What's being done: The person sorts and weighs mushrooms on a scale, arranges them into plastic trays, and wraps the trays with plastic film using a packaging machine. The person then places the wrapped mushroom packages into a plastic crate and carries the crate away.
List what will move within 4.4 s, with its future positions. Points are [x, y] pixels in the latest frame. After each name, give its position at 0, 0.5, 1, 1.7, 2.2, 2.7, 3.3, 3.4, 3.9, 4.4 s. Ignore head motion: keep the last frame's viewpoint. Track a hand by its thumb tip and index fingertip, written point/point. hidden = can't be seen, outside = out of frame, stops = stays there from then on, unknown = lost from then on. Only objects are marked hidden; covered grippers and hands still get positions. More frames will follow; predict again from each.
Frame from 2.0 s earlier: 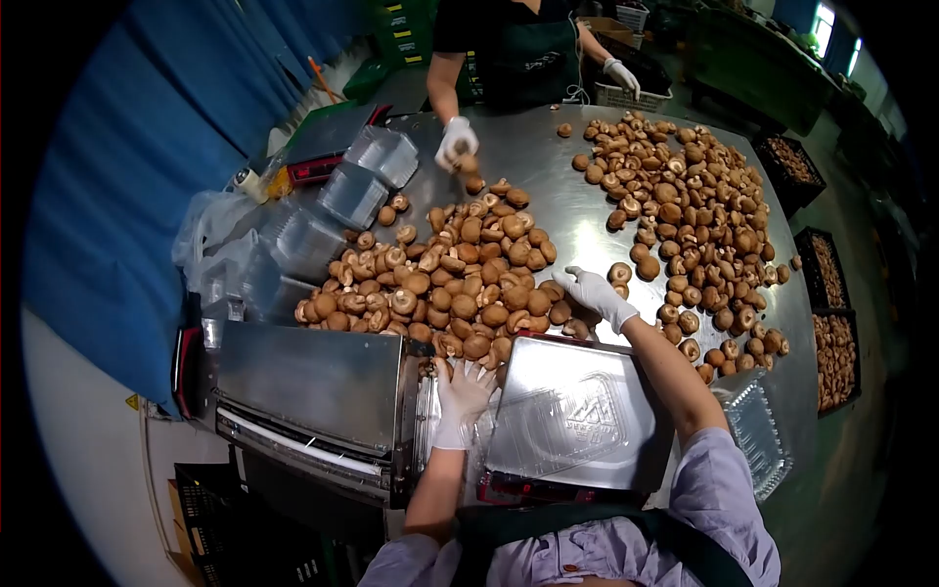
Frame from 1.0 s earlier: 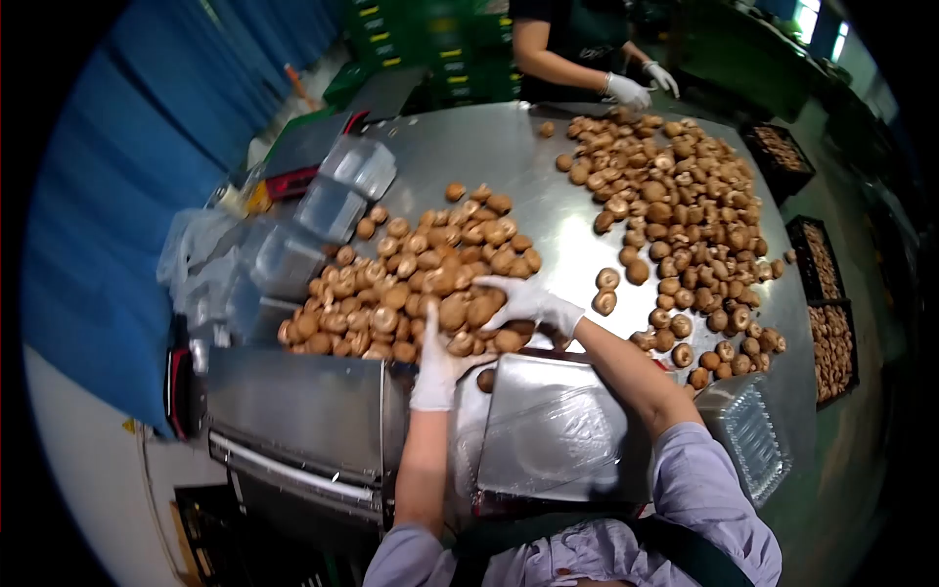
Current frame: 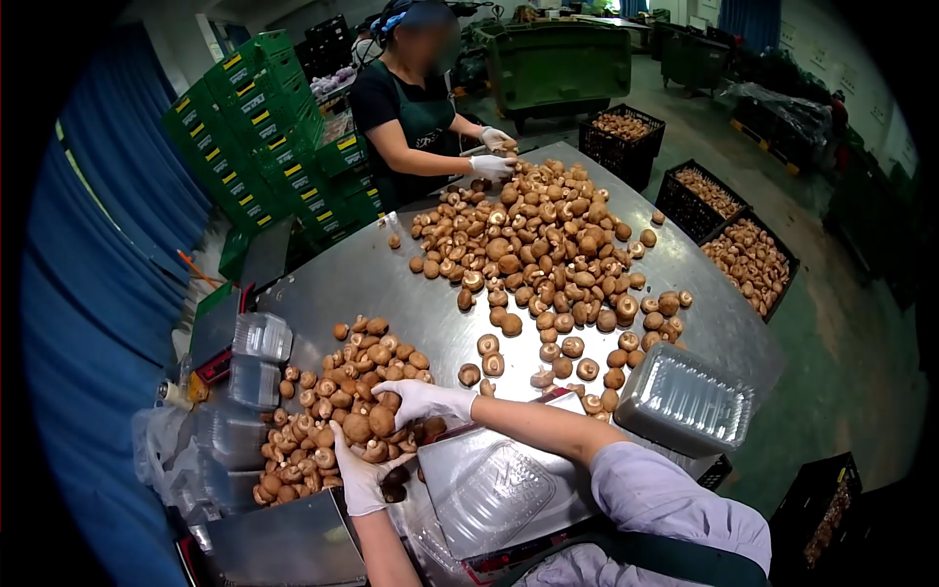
handful of brown mushrooms: [374, 433] [374, 432] [370, 435] [376, 440] [467, 510] [481, 496] [484, 493] stops
left hand: [328, 422]/[367, 417] [331, 417]/[365, 402] [328, 429]/[373, 416] [339, 432]/[373, 416] [421, 509]/[441, 497] [484, 530]/[446, 515] [494, 541]/[457, 519] [498, 541]/[458, 518] [479, 503]/[442, 483] [458, 502]/[435, 476]

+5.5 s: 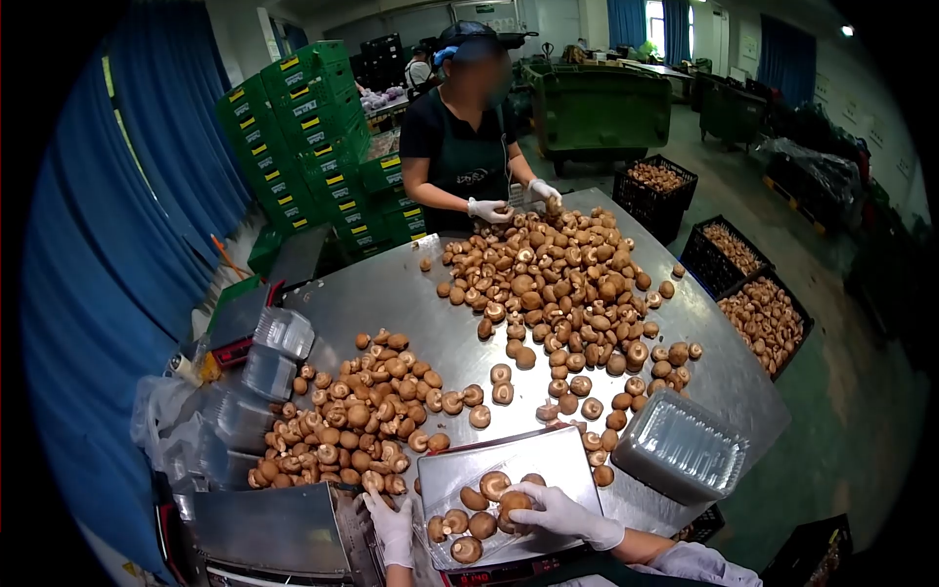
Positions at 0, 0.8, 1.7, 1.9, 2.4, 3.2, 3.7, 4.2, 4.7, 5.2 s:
large brown mushroom: [514, 509] [540, 508] hidden hidden hidden hidden hidden hidden hidden hidden
round brown mushroom: [533, 483] [533, 483] [533, 483] [533, 483] [533, 483] [533, 483] [522, 501] [539, 490] stops
broad-capped brown mushroom: hidden hidden hidden hidden hidden [420, 498] [456, 511] [414, 507] [407, 511] [417, 520]
left hand: [409, 502]/[367, 485] [408, 497]/[375, 489] [413, 492]/[382, 465] [411, 493]/[392, 472] [406, 498]/[384, 478] [458, 511]/[410, 489] [479, 517]/[449, 499] [422, 512]/[410, 497] [416, 512]/[396, 499] [386, 515]/[411, 508]
right hand: [509, 514]/[503, 494] [532, 524]/[529, 498] [665, 554]/[671, 545] [638, 548]/[643, 539] [618, 529]/[613, 520] [501, 528]/[489, 489] [512, 510]/[505, 486] [526, 503]/[526, 481] [525, 503]/[527, 474] [521, 504]/[520, 478]

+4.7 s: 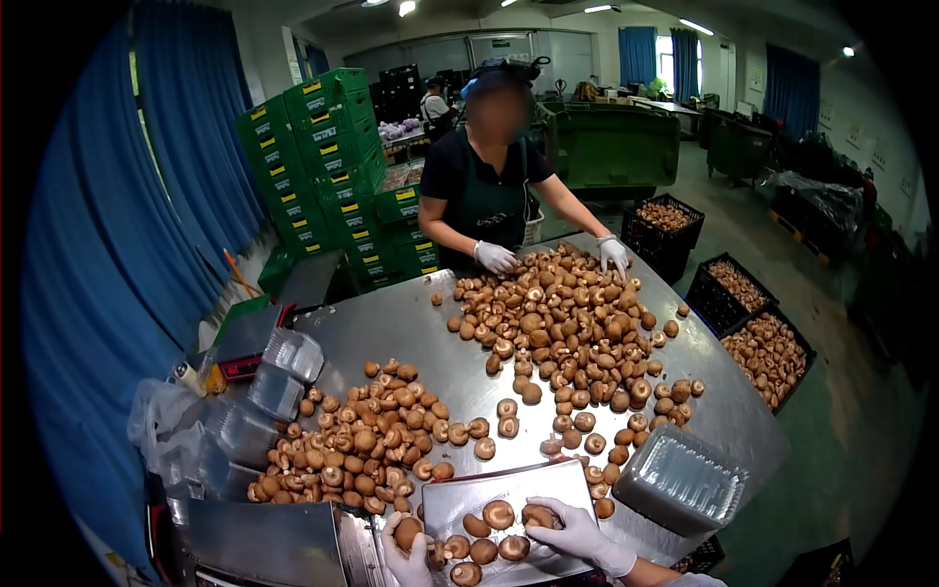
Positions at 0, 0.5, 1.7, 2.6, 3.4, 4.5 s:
broad-capped brown mushroom: [409, 534] [419, 544] [369, 556] [398, 549] [500, 534] [500, 535]
left hand: [419, 536]/[400, 522] [389, 537]/[414, 532] [368, 562]/[350, 547] [410, 560]/[378, 541] [493, 553]/[479, 523] [404, 570]/[395, 558]
right hand: [528, 530]/[530, 503] [523, 531]/[523, 507] [524, 509]/[526, 478] [560, 517]/[556, 495] [561, 518]/[561, 497] [561, 502]/[560, 484]

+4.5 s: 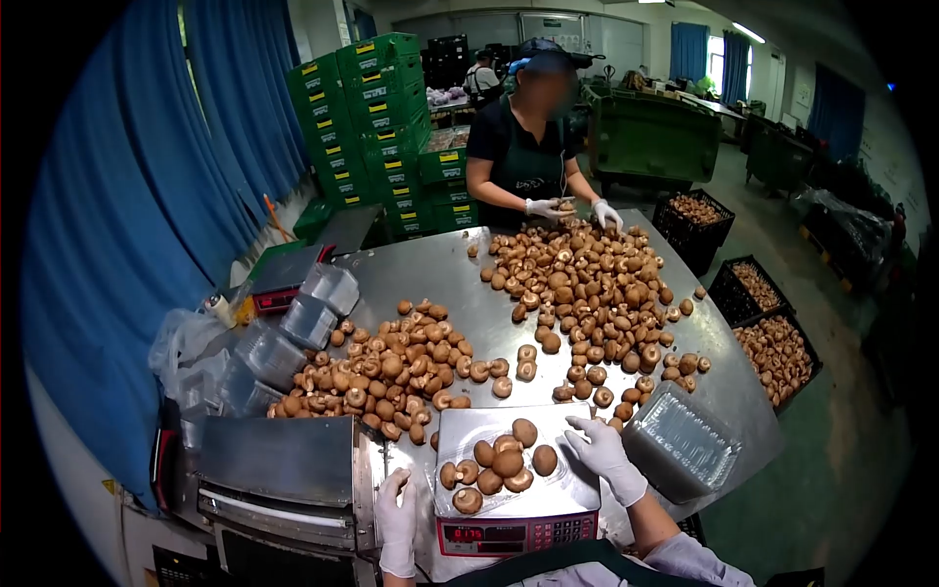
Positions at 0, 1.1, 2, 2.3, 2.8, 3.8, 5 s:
clear plastic tray: [503, 465] [503, 465] [503, 465] [503, 465] [496, 472] [287, 454] [281, 460]
handful of brown mushrooms: [494, 468] [494, 468] [494, 468] [494, 468] [489, 475] [281, 453] [276, 461]
round brown mushroom: [544, 459] [544, 459] [544, 459] [544, 459] [544, 465] [320, 471] [289, 479]
broad-capped brown mushroom: [508, 462] [508, 462] [508, 462] [508, 462] [508, 464] [289, 452] [269, 463]
left hand: [412, 487]/[405, 475] [414, 484]/[411, 474] [393, 498]/[387, 486] [393, 502]/[386, 490] [433, 494]/[423, 481] [242, 448]/[245, 439] [227, 507]/[229, 503]
right hand: [567, 434]/[568, 418] [565, 435]/[563, 427] [560, 422]/[562, 411] [552, 425]/[556, 413] [547, 443]/[557, 441] [327, 448]/[342, 454] [331, 529]/[324, 519]

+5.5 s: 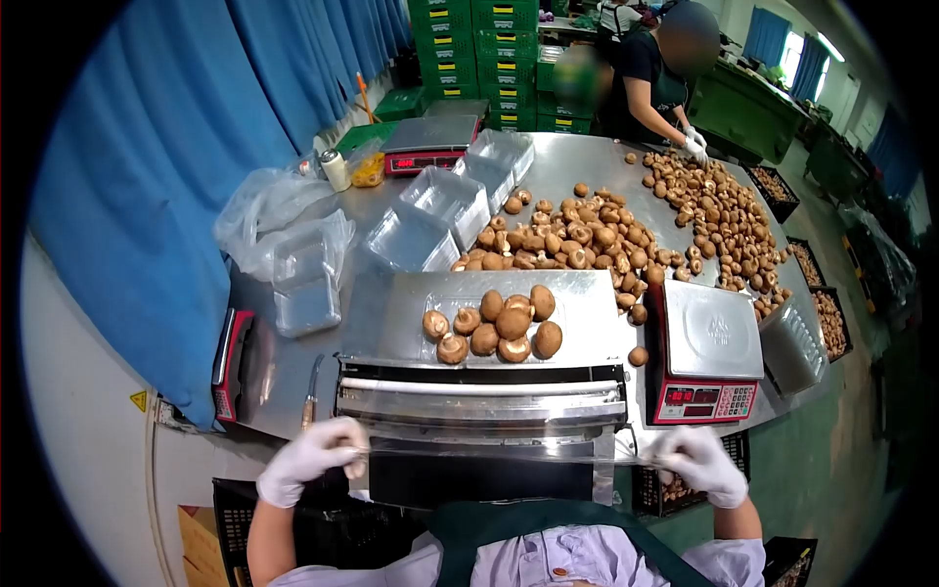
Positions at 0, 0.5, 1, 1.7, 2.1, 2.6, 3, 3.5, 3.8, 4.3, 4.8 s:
clear plastic tray: [493, 326] [493, 326] [492, 329] [495, 481] [513, 493] [574, 504] [574, 520] [526, 523] [493, 523] [285, 570] [309, 514]
handful of brown mushrooms: [490, 327] [490, 327] [491, 330] [492, 482] [510, 493] [573, 511] [574, 527] [523, 527] [491, 526] [285, 571] [309, 514]
round brown mushroom: [547, 339] [547, 339] [548, 342] [550, 492] hidden hidden hidden hidden hidden hidden hidden
broad-capped brown mushroom: [512, 323] [512, 323] [513, 323] [514, 481] hidden hidden hidden hidden hidden hidden hidden
sheet of clear plastic film: [499, 445] [497, 311] [495, 331] [498, 467] [514, 483] [569, 483] [564, 504] [530, 514] [495, 513] [285, 569] [309, 514]
left hand: [355, 442]/[352, 447] [429, 292]/[437, 272] [414, 313]/[422, 325] [425, 483]/[431, 489] [456, 526]/[456, 525] [537, 530]/[552, 528] [484, 586]/outside [481, 541]/[464, 522] [434, 535]/[435, 515] outside [306, 534]/[321, 528]
right hand: [661, 447]/[668, 458] [566, 292]/[564, 278] [571, 316]/[574, 323] [567, 470]/[573, 470] [573, 496]/[576, 491] [635, 445]/[617, 441] [593, 465]/[581, 462] [510, 493]/[499, 490] [473, 495]/[464, 487] [458, 487]/[450, 487] [465, 484]/[456, 486]

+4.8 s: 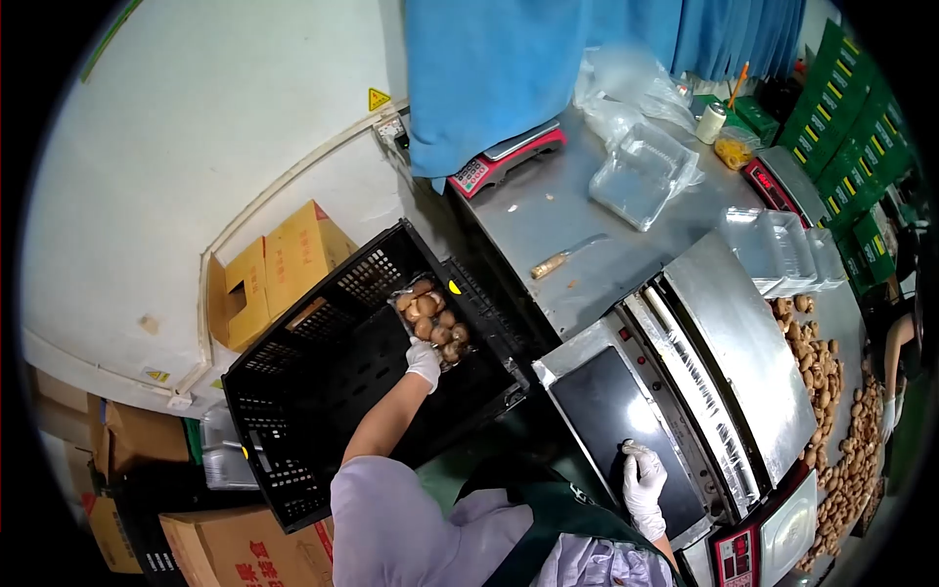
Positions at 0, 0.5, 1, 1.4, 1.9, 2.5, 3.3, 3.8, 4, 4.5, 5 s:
clear plastic tray: hidden hidden hidden outside outside [804, 545] [797, 536] stops
handful of brown mushrooms: hidden hidden hidden hidden hidden hidden [807, 447] [812, 441] [815, 440] [817, 438] [834, 438]
left hand: [410, 334]/[425, 342] [395, 298]/[395, 288] [660, 376]/[661, 350] [757, 531]/[766, 521] [761, 530]/[767, 519] [749, 493]/[737, 476] [813, 411]/[806, 423] [816, 411]/[811, 427] [817, 418]/[814, 427] [817, 413]/[812, 435] [845, 422]/[836, 422]
right hand: [632, 456]/[626, 452] [633, 462]/[631, 452] [771, 566]/[779, 559] outside outside [788, 567]/[793, 560] [843, 451]/[827, 447] [828, 442]/[825, 423] [828, 445]/[828, 421] [820, 449]/[835, 418] [836, 446]/[854, 423]

